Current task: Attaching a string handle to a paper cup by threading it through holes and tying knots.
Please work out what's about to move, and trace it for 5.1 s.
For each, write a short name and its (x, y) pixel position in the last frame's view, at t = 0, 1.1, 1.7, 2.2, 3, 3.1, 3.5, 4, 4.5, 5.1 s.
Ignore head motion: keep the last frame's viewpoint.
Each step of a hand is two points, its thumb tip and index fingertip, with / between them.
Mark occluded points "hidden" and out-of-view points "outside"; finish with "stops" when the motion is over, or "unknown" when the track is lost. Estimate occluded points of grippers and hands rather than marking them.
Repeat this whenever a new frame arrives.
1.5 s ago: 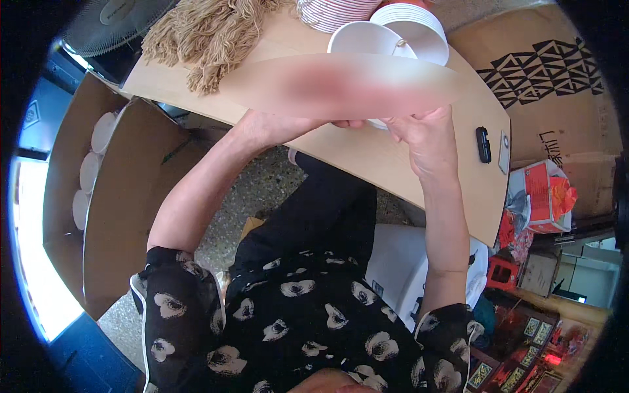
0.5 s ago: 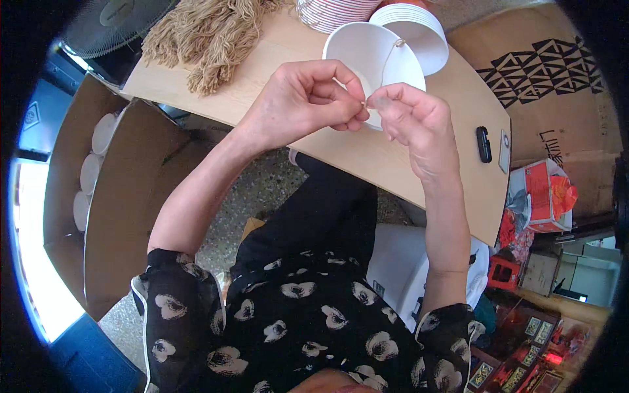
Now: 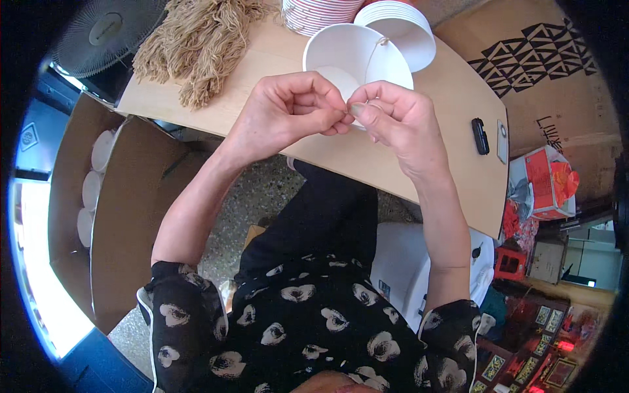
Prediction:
tan twine string: (366, 79) (368, 78) (374, 76) (357, 98) (353, 108) (353, 109) (354, 107) (354, 98) (353, 95) (356, 89)
left hand: (337, 112)/(341, 108) (340, 114)/(343, 110) (345, 114)/(345, 103) (341, 109)/(342, 102) (342, 114)/(342, 107) (342, 114)/(342, 106) (343, 111)/(346, 96) (344, 103)/(346, 95) (344, 102)/(349, 91) (346, 96)/(349, 96)
right hand: (358, 107)/(349, 104) (357, 107)/(356, 114) (362, 100)/(360, 108) (365, 92)/(354, 98) (360, 99)/(355, 104) (357, 101)/(355, 106) (365, 96)/(360, 102) (358, 102)/(356, 97) (363, 91)/(361, 87) (357, 108)/(367, 105)

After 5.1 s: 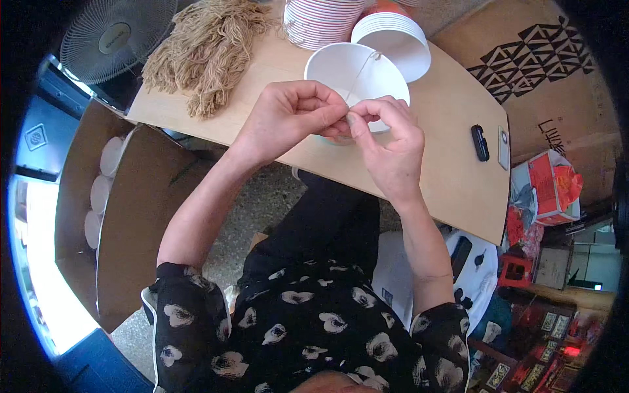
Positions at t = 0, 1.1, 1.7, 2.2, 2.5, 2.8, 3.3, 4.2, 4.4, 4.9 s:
tan twine string: (349, 100) (348, 111) (351, 114) (352, 112) (349, 105) (358, 98) (351, 106) (402, 113) (392, 115) (415, 130)
left hand: (339, 108)/(343, 107) (341, 104)/(342, 108) (342, 110)/(343, 117) (343, 106)/(343, 113) (336, 100)/(341, 100) (348, 101)/(354, 88) (356, 81)/(363, 70) (391, 130)/(388, 118) (386, 128)/(382, 122) (410, 133)/(407, 136)
right hand: (350, 119)/(359, 116) (359, 117)/(367, 108) (365, 117)/(371, 114) (365, 114)/(373, 109) (387, 115)/(391, 114) (351, 134)/(358, 117) (353, 120)/(357, 115) (421, 110)/(414, 103) (432, 113)/(425, 106) (456, 146)/(456, 140)

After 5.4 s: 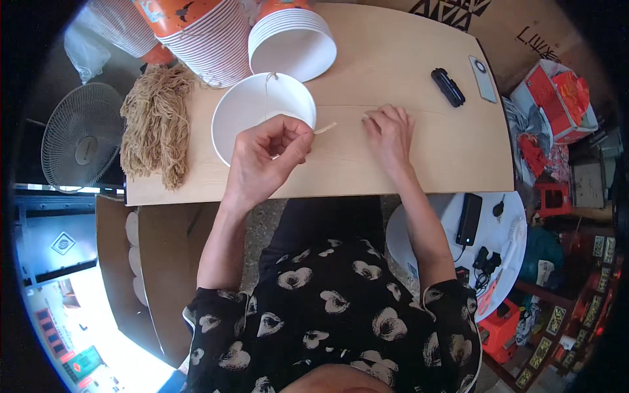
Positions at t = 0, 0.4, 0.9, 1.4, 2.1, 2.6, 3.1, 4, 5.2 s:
orange paper cup with white inside: (263, 108) (263, 108) (263, 108) (263, 108) (266, 157) (258, 154) (259, 148) stops
tan twine string: (318, 131) (320, 139) (302, 149) (310, 151) (244, 143) (241, 150) (243, 138) (246, 136) (238, 136)
left hand: (309, 138)/(310, 139) (311, 146)/(310, 144) (266, 126)/(269, 123) (266, 139)/(260, 132) (241, 133)/(259, 139) (222, 139)/(246, 149) (224, 140)/(243, 147) (242, 145)/(241, 133) (232, 138)/(242, 141)
right hand: (365, 125)/(369, 114) (335, 148)/(330, 121) (334, 148)/(340, 149) (333, 154)/(333, 147) (261, 127)/(260, 125) (259, 143)/(262, 140) (260, 131)/(262, 129) (246, 126)/(243, 125) (256, 129)/(249, 123)

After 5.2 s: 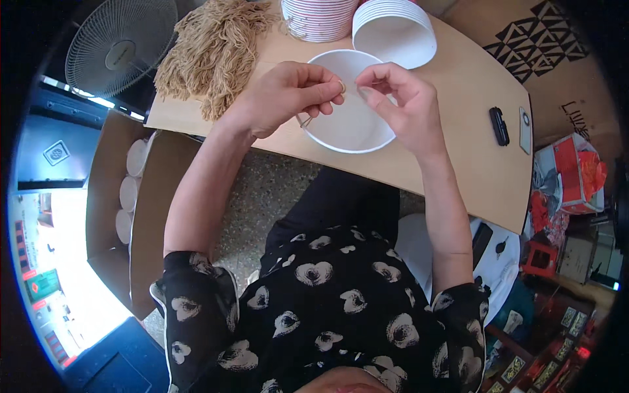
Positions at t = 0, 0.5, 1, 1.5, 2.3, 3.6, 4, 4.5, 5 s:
orange paper cup with white inside: (348, 106) (346, 110) (347, 113) (353, 113) (353, 111) (355, 118) (355, 120) (353, 111) (353, 110)
tan twine string: (342, 87) (347, 93) (348, 99) (354, 96) (346, 98) hidden hidden (350, 97) (352, 97)
left hand: (340, 86)/(340, 95) (342, 91)/(345, 90) (341, 95)/(344, 95) (343, 102)/(350, 93) (338, 100)/(340, 95) (340, 105)/(342, 88) (341, 112)/(343, 86) (333, 104)/(333, 105) (330, 103)/(333, 105)
right hand: (366, 89)/(360, 81) (353, 99)/(356, 87) (354, 104)/(356, 97) (361, 100)/(360, 98) (363, 96)/(350, 86) (362, 95)/(355, 95) (362, 94)/(358, 92) (368, 92)/(362, 93) (369, 92)/(363, 88)

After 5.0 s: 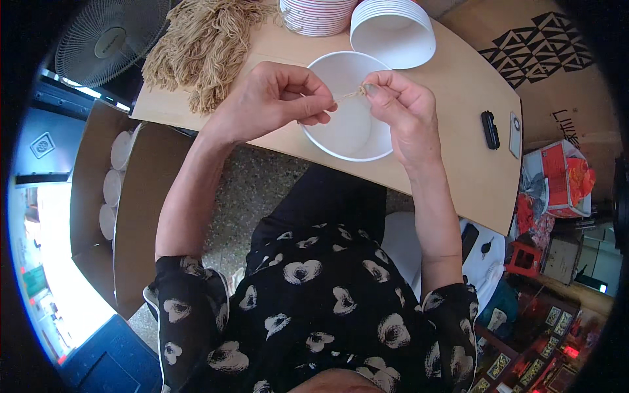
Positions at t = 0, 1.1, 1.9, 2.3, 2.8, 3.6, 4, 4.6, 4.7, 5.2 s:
orange paper cup with white inside: (350, 108) (347, 109) (348, 108) (347, 107) (347, 107) (351, 112) (351, 112) (351, 112) (340, 116) (346, 115)
tan twine string: (351, 94) (345, 96) (349, 95) (350, 95) (342, 95) (338, 116) (348, 93) (352, 102) (332, 115) (357, 101)
left hand: (327, 100)/(330, 102) (317, 105)/(322, 97) (324, 93)/(320, 97) (330, 109)/(322, 100) (316, 108)/(323, 84) (350, 104)/(351, 85) (347, 101)/(347, 91) (349, 106)/(348, 98) (349, 108)/(348, 97) (332, 104)/(331, 102)
right hand: (369, 91)/(362, 86) (375, 83)/(366, 81) (370, 84)/(363, 83) (369, 84)/(363, 83) (370, 84)/(364, 85) (378, 79)/(366, 76) (383, 84)/(370, 74) (360, 97)/(361, 95) (360, 96)/(361, 97) (376, 99)/(372, 102)

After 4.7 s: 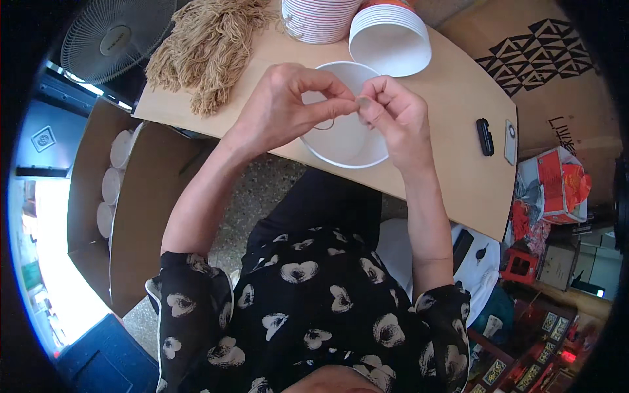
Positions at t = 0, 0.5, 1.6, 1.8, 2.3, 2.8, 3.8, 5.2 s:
orange paper cup with white inside: (344, 120) (350, 119) (356, 107) (356, 109) (353, 103) outside outside outside
tan twine string: (333, 120) (358, 107) (411, 141) (370, 166) (336, 145) (337, 88) outside hidden
orange paper cup with white inside: (390, 49) (390, 49) (390, 49) (390, 49) (390, 49) (390, 49) (390, 49) (377, 100)
left hand: (352, 113)/(351, 103) (336, 108)/(335, 107) (306, 143)/(315, 110) (310, 145)/(323, 117) (306, 121)/(313, 110) outside outside (408, 21)/(405, 15)
right hand: (362, 102)/(363, 102) (378, 105)/(373, 108) (439, 176)/(427, 158) (390, 182)/(389, 168) (377, 167)/(383, 144) (522, 14)/outside unknown

